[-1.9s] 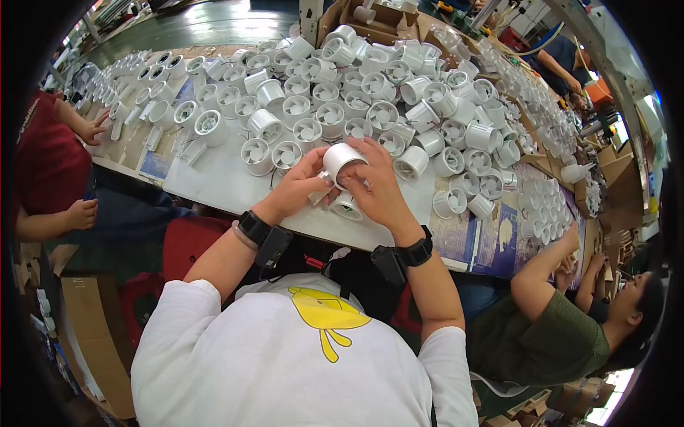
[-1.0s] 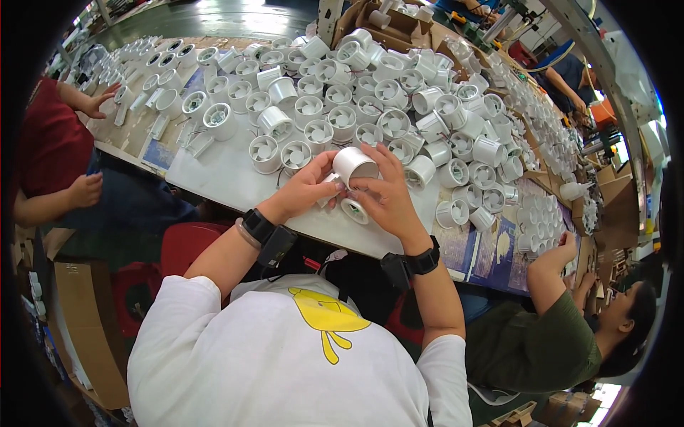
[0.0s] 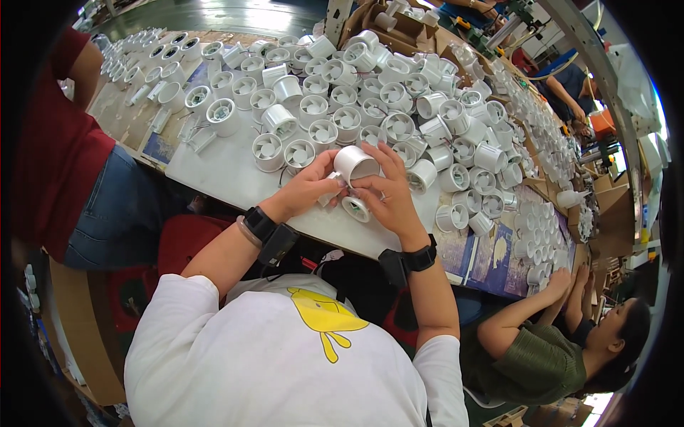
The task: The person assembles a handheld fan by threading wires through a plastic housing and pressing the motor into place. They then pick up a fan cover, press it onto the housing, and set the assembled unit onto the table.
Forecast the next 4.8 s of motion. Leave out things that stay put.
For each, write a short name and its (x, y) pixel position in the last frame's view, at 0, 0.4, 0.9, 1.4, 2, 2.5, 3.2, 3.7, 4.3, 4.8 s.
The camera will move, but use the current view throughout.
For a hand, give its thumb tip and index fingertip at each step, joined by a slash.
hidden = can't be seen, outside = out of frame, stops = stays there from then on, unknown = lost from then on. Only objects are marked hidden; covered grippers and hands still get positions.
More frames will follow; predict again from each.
white fan housing with handle: (349, 168) (350, 166) (354, 176) (358, 185) (362, 184) (360, 185) (357, 190) (382, 191) (397, 159) (385, 159)
white round fan motor insert: (358, 207) (362, 197) (384, 190) (377, 180) (377, 174) (373, 176) (367, 181) (395, 178) (410, 144) hidden
left hand: (343, 182)/(350, 156) (342, 179)/(346, 153) (351, 187)/(358, 162) (351, 190)/(360, 174) (350, 194)/(349, 178) (350, 194)/(348, 186) (341, 204)/(338, 199) (348, 157)/(356, 161) (390, 120)/(410, 120) (387, 129)/(393, 128)
right hand: (357, 195)/(355, 186) (361, 212)/(375, 182) (393, 193)/(395, 168) (391, 183)/(392, 158) (369, 187)/(376, 154) (370, 189)/(372, 156) (368, 202)/(360, 168) (385, 199)/(384, 155) (408, 162)/(399, 120) (393, 150)/(374, 121)

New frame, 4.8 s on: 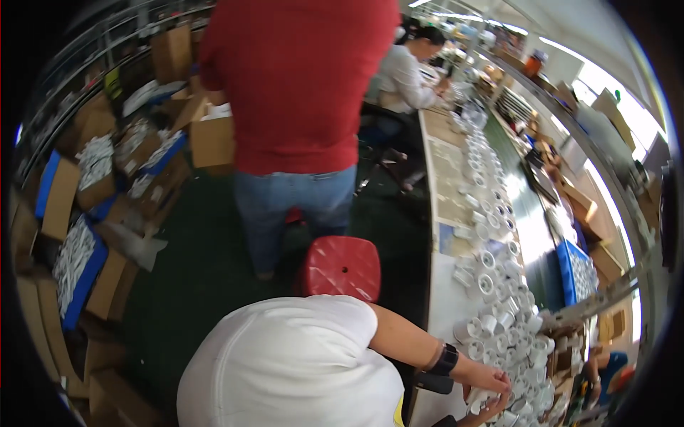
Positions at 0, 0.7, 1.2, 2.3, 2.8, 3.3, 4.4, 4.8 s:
white fan housing with handle: (484, 398) (482, 399) (480, 399) (491, 388) (494, 384) (493, 373) (490, 403) (489, 405)
white round fan motor insert: hidden hidden hidden (503, 392) (506, 387) (507, 375) (512, 392) (513, 392)
left hand: (507, 388)/(505, 392) (492, 383)/(492, 394) (495, 389)/(500, 392) (517, 379)/(511, 397) (518, 370)/(516, 393) (516, 356)/(515, 381) (511, 395)/(502, 408) (514, 394)/(507, 408)
right hand: (495, 398)/(503, 380) (490, 399)/(491, 377) (493, 390)/(497, 379) outside unknown

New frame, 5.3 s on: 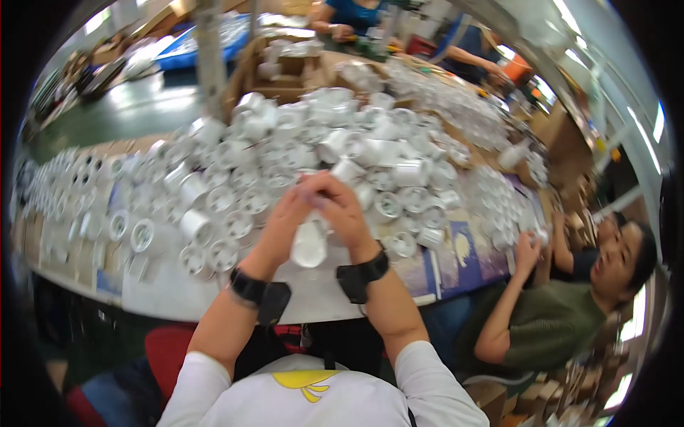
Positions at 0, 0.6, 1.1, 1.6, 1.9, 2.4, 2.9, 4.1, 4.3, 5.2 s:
white fan housing with handle: (311, 227) (282, 226) (288, 222) (294, 214) (308, 208) (320, 227) (299, 235) (324, 230) (311, 233) (339, 215)
white round fan motor insert: hidden hidden hidden (300, 192) (309, 185) hidden hidden (316, 182) hidden hidden
left hand: (304, 192)/(318, 184) (264, 185)/(284, 184) (267, 189)/(285, 186) (275, 179)/(301, 174) (279, 175)/(307, 170) (307, 194)/(317, 191) (289, 196)/(307, 194) (306, 197)/(316, 189) (296, 196)/(308, 190) (310, 185)/(326, 180)
right hand: (314, 202)/(302, 195) (291, 203)/(287, 195) (296, 199)/(291, 194) (349, 185)/(336, 178) (382, 153)/(352, 157) (309, 197)/(301, 196) (293, 203)/(291, 198) (328, 199)/(311, 192) (315, 198)/(299, 187) (333, 181)/(321, 172)

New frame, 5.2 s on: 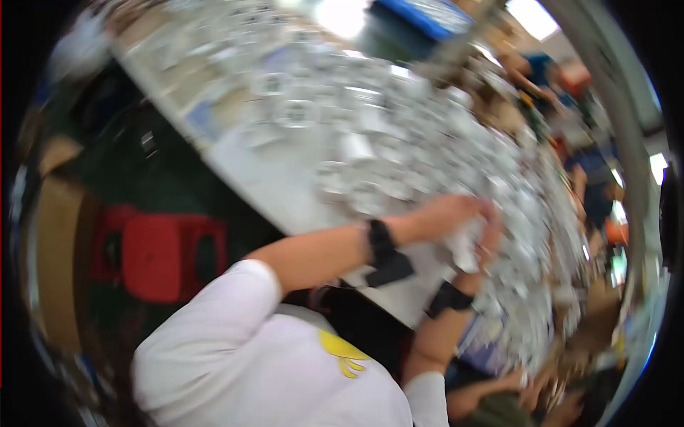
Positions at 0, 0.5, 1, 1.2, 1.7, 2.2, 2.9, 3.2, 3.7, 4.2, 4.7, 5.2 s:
white fan housing with handle: (463, 241) (445, 233) (446, 205) (449, 202) (450, 206) (455, 223) (466, 237) (459, 241) (459, 243) (458, 238) (458, 240) (454, 242)
white round fan motor insert: hidden hidden (457, 181) (459, 179) (460, 184) (466, 205) (478, 215) hidden hidden hidden hidden hidden
left hand: (472, 206)/(478, 210) (466, 199)/(471, 211) (461, 182)/(457, 163) (463, 189)/(458, 159) (466, 189)/(458, 166) (467, 193)/(464, 197) (449, 265)/(481, 214) (453, 264)/(484, 225) (451, 257)/(482, 233) (450, 252)/(479, 231) (448, 257)/(479, 226) (443, 262)/(479, 226)
right hand: (476, 213)/(470, 197) (465, 211)/(462, 200) (470, 239)/(471, 226) (458, 224)/(462, 219) (466, 222)/(473, 222) (485, 229)/(490, 232) (497, 228)/(498, 227) (490, 229)/(491, 228) (492, 222)/(492, 220) (482, 240)/(484, 237) stops

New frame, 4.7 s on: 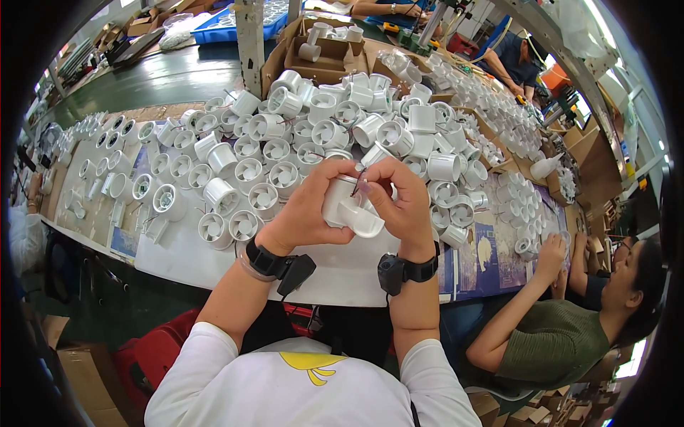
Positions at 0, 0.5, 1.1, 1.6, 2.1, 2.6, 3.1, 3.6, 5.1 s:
left hand: (350, 225)/(355, 179) (351, 232)/(353, 180) (357, 222)/(340, 144) (358, 221)/(353, 167) (351, 223)/(355, 170) (355, 214)/(348, 158) (358, 220)/(334, 142) (369, 229)/(330, 143) (363, 218)/(351, 169)
right hand: (363, 184)/(366, 181) (360, 187)/(364, 184) (354, 183)/(351, 171) (361, 171)/(353, 170) (356, 192)/(354, 186) (356, 172)/(356, 169) (366, 165)/(353, 167) (351, 177)/(343, 177) (355, 178)/(353, 173)

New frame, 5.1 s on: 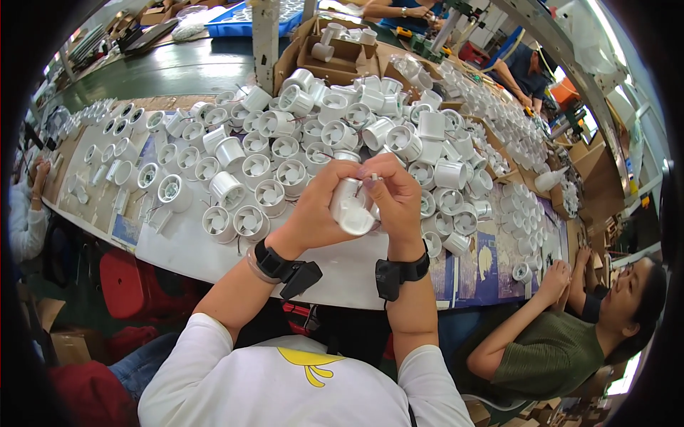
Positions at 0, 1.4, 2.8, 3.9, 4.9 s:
white fan housing with handle: (349, 203) (352, 206) (316, 239) (344, 230) (348, 223)
white round fan motor insert: hidden hidden (326, 215) (345, 205) (340, 200)
left hand: (369, 221)/(360, 172) (369, 225)/(358, 180) (317, 229)/(317, 201) (324, 230)/(326, 197) (343, 244)/(335, 199)
right hand: (363, 181)/(361, 175) (367, 177)/(364, 173) (342, 230)/(338, 213) (368, 217)/(356, 187) (402, 202)/(380, 190)

